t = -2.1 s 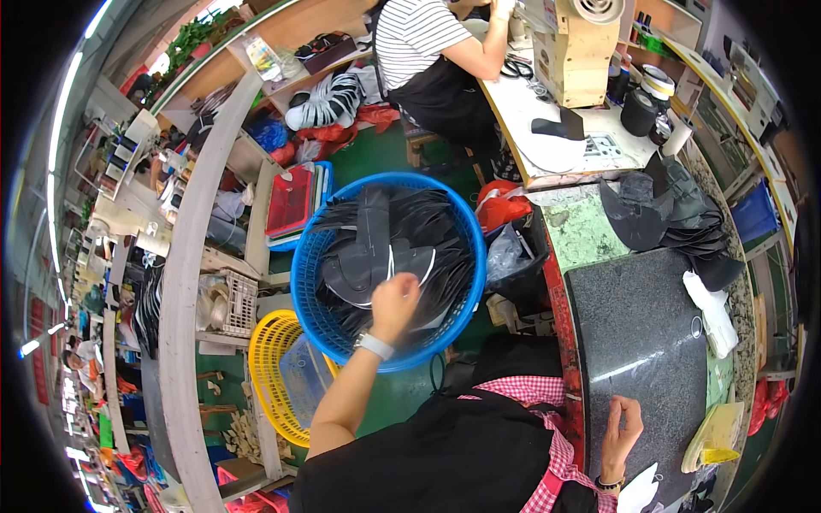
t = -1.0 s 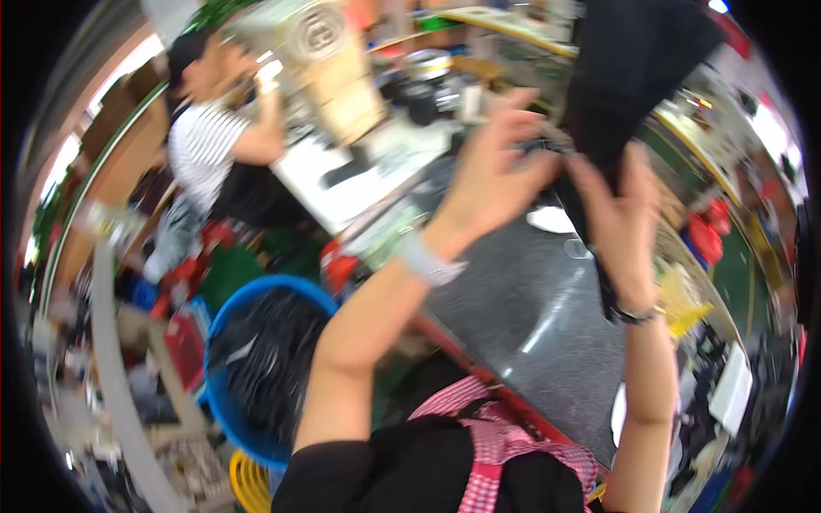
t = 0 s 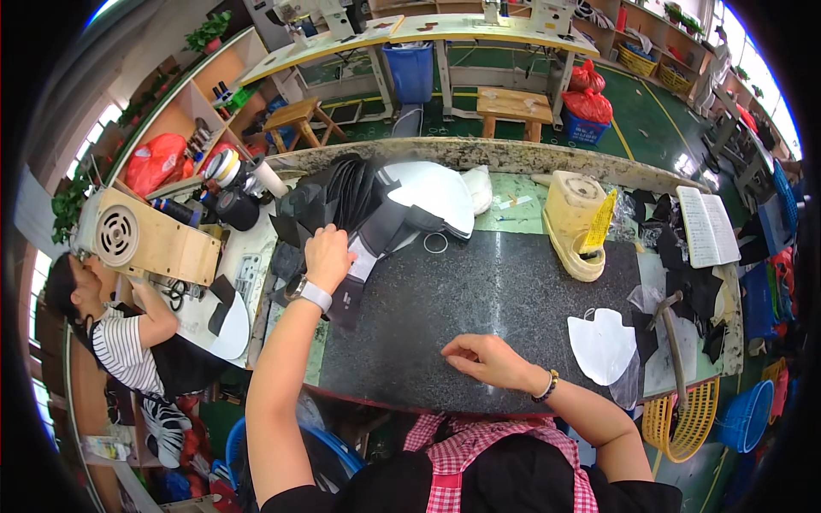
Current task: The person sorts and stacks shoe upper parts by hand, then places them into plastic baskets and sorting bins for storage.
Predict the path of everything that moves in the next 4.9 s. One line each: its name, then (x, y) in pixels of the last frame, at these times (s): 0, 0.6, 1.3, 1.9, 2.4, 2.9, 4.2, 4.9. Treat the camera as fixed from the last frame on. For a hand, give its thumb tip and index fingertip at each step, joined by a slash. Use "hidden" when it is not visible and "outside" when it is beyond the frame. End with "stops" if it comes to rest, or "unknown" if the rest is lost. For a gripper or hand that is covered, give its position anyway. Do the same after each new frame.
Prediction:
black shoe upper with white toe lining: hidden (369, 232) (403, 268) (417, 332) (451, 368) (445, 362) stops
white fabric piece stack: (600, 346) (600, 346) (685, 331) (695, 297) stops
black reinforcement patch: hidden (640, 334) (640, 334) (640, 334) (642, 342) (602, 386) (550, 430) (534, 385)
left hand: (354, 258)/(339, 245) (405, 288)/(416, 291) (452, 296)/(474, 279) (472, 357)/(490, 341) (508, 400)/(532, 384) (537, 378)/(539, 347) (532, 424)/(533, 417) (520, 371)/(508, 378)
right hand: (453, 362)/(447, 354) (532, 380)/(535, 350) (690, 351)/(685, 346) (686, 321)/(690, 310) (636, 330)/(641, 311) (588, 396)/(580, 368) (562, 422)/(565, 416) (550, 372)/(556, 355)

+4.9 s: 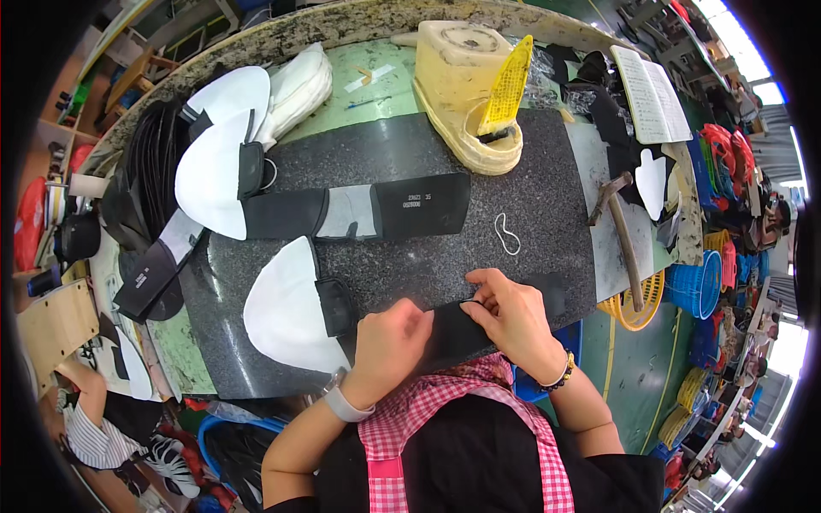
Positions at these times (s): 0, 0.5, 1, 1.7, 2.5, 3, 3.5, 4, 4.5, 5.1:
black shoe upper with white toe lining: (267, 213) (267, 213) (267, 213) (267, 213) (315, 344) (314, 343) (307, 346) stops
black reinforcement patch: hidden hidden hidden hidden (611, 144) (608, 170) (449, 367) (433, 336) stops
left hand: (430, 312)/(416, 322) (430, 312)/(416, 323) (441, 362)/(449, 329) (440, 342)/(436, 311) (398, 351)/(415, 331) (399, 358)/(416, 342) (413, 369)/(404, 341) (412, 319)/(399, 330) (412, 314)/(398, 329) (425, 364)/(434, 338)
right hand: (470, 307)/(474, 281) (467, 329)/(468, 302) (475, 321)/(472, 315) (492, 352)/(478, 316) (618, 146)/(627, 142) (611, 159)/(607, 151) (485, 354)/(479, 333) (453, 313)/(459, 289) (453, 311)/(458, 291) (463, 365)/(454, 334)

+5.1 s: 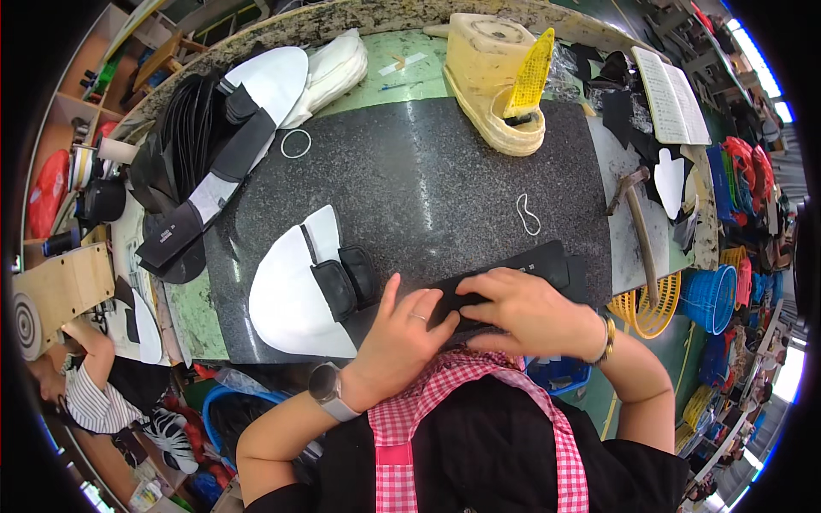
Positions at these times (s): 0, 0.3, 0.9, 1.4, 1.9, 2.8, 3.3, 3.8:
black shoe upper with white toe lining: (244, 147) (244, 147) (248, 139) (242, 140) (389, 198) (491, 265) stops
black reinforcement patch: hidden hidden hidden (645, 148) (655, 148) (393, 332) stops
left hand: (442, 339)/(453, 312) (438, 340)/(449, 317) (242, 173)/(233, 171) (224, 191)/(220, 169) (327, 305)/(336, 273) (368, 311)/(361, 311) (367, 312)/(356, 320) (369, 305)/(355, 311)
right hand: (479, 340)/(474, 309) (488, 346)/(474, 314) (543, 290)/(550, 255) (651, 164)/(653, 158) (663, 144)/(663, 152) (418, 325)/(411, 312) (407, 310)/(409, 285) (403, 327)/(394, 296)

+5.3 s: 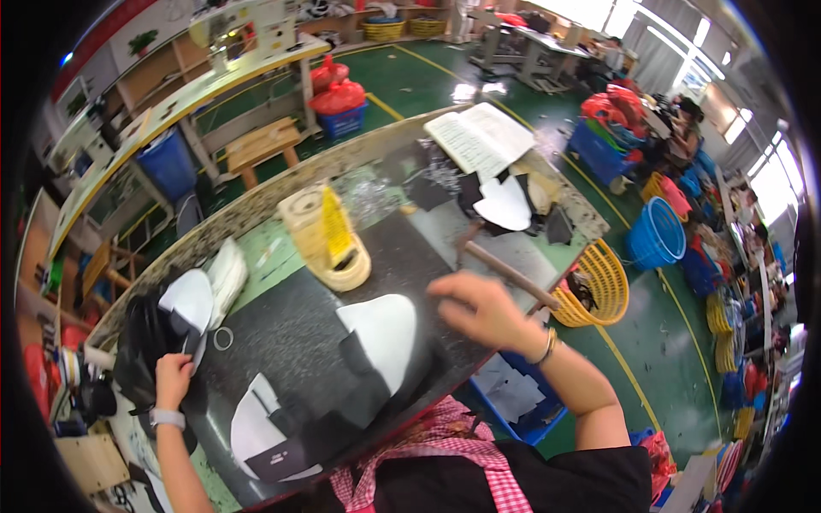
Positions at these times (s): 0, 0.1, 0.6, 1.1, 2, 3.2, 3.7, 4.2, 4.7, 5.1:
black shoe upper with white toe lining: (189, 340) (183, 330) (359, 398) (390, 372) stops
black reinforcement patch: hidden hidden (486, 201) (472, 229) (558, 187) (328, 464) (327, 461) (320, 463) (322, 451) (326, 451)
left hand: (187, 365)/(184, 356) (175, 351)/(175, 341) (358, 457)/(359, 434) (397, 340)/(368, 282) (475, 190)/(470, 189) (316, 466)/(314, 473) (317, 463)/(315, 470) (313, 456)/(310, 464) (334, 480)/(321, 460) (334, 478)/(327, 459)
right hand: (450, 309)/(438, 291) (497, 247)/(493, 237) (482, 181)/(477, 176) (483, 202)/(476, 200) (579, 185)/(578, 180) (330, 448)/(344, 440) (327, 442)/(345, 435) (339, 461)/(321, 448) (333, 451)/(334, 447) (365, 458)/(333, 441)

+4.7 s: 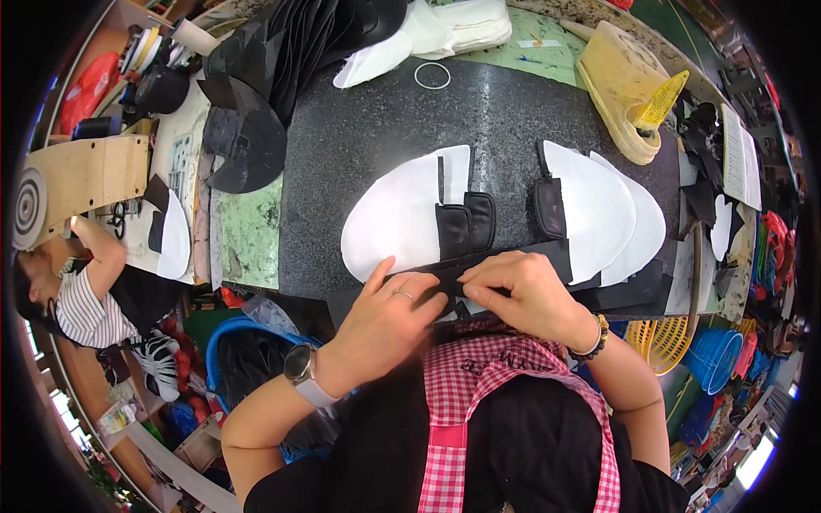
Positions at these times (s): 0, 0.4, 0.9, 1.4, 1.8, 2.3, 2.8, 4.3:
black shoe upper with white toe lining: (395, 221) (395, 221) (395, 221) (395, 221) (395, 221) (467, 103) (445, 101) (426, 199)
black shoe upper with white toe lining: (648, 224) (648, 224) (648, 224) (648, 224) (635, 215) hidden (728, 256) (542, 248)
black shoe upper with white toe lining: (567, 244) (567, 244) (567, 244) (560, 232) (581, 159) hidden (762, 224) (546, 189)
black reinforcement patch: (452, 289) (450, 289) (458, 292) (497, 270) hidden hidden hidden hidden
left hand: (431, 331)/(439, 298) (434, 329)/(443, 300) (423, 323)/(429, 298) (440, 295)/(458, 265) (525, 317)/(557, 282) (464, 84)/(476, 120) (444, 24)/(443, 48) (427, 158)/(409, 124)
right hand: (474, 301)/(474, 296) (489, 327)/(471, 284) (501, 321)/(484, 277) (572, 287)/(566, 248) (575, 222)/(588, 213) unknown

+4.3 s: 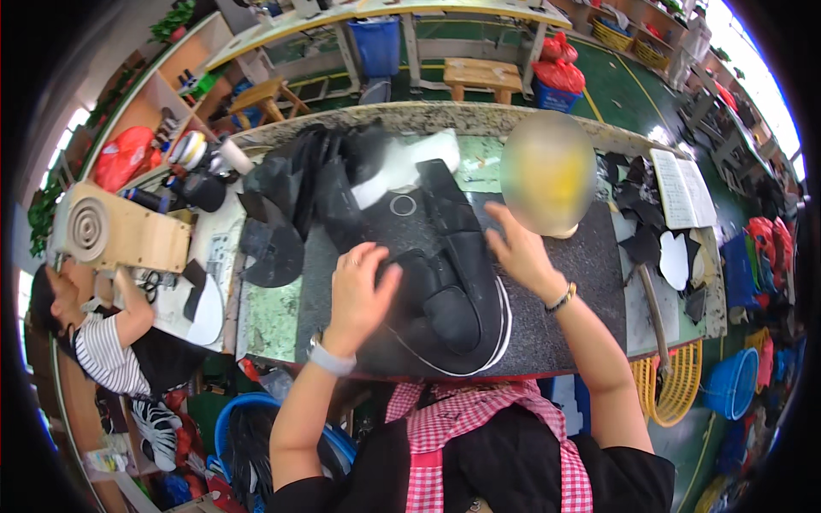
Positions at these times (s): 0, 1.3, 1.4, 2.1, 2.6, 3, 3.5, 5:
black shoe upper with white toe lining: (462, 282) (462, 282) (462, 282) (462, 282) (462, 282) (462, 282) (462, 282) (510, 305)
small black patch: hidden (629, 205) (629, 205) (616, 203) (546, 285) (442, 339) (451, 341) (536, 311)
left hand: (394, 270)/(381, 247) (505, 304)/(501, 273) (526, 306)/(523, 268) (551, 288)/(558, 254) (442, 362)/(444, 350) (448, 382)/(452, 362) (435, 362)/(439, 332) (500, 381)/(489, 344)
right hand: (493, 234)/(491, 209) (663, 239)/(664, 231) (662, 241)/(663, 232) (613, 206)/(623, 201) (543, 289)/(546, 277) (444, 330)/(458, 321) (457, 336)/(476, 335) (528, 324)/(549, 320)

